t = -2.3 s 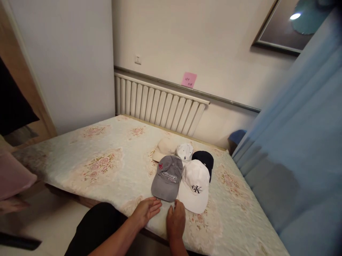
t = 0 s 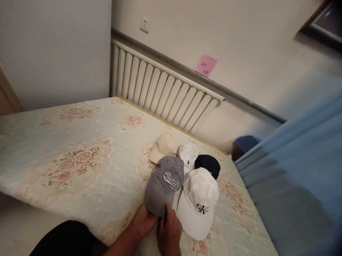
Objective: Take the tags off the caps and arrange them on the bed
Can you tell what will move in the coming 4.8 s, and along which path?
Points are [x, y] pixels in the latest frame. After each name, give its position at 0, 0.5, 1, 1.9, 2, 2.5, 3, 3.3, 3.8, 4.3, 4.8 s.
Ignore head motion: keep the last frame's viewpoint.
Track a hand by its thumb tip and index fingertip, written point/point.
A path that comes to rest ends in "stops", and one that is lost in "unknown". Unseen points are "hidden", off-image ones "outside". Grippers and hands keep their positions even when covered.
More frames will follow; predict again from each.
gray cap with white lettering: [165, 184] [165, 188] [165, 191] [168, 197] stops
left hand: [154, 197]/[160, 193] [146, 207]/[145, 200] [144, 208]/[140, 195] [140, 223]/[144, 220] [140, 223]/[144, 221] [155, 219]/[155, 190] [153, 214]/[159, 182] [155, 219]/[159, 184] [154, 220]/[160, 185] stops
right hand: [165, 215]/[166, 205] [166, 217]/[164, 207] [167, 224]/[162, 210] outside/[165, 248] outside/[165, 248] [197, 254]/[207, 230] [195, 230]/[204, 203] [194, 230]/[204, 203] [193, 233]/[203, 205] [192, 232]/[201, 205] [191, 231]/[199, 203]

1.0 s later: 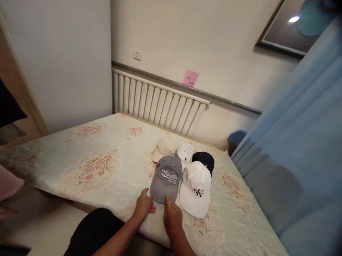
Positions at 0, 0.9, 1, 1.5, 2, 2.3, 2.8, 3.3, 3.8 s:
left hand: [152, 197]/[148, 189] [150, 207]/[153, 205] [150, 207]/[153, 206] [160, 197]/[158, 177] [158, 195]/[161, 171] [160, 198]/[161, 173] stops
right hand: [171, 206]/[166, 197] [175, 231]/[171, 223] [175, 232]/[171, 223] [189, 212]/[197, 198] [190, 203]/[196, 183] [190, 203]/[196, 183] [190, 205]/[195, 184] stops

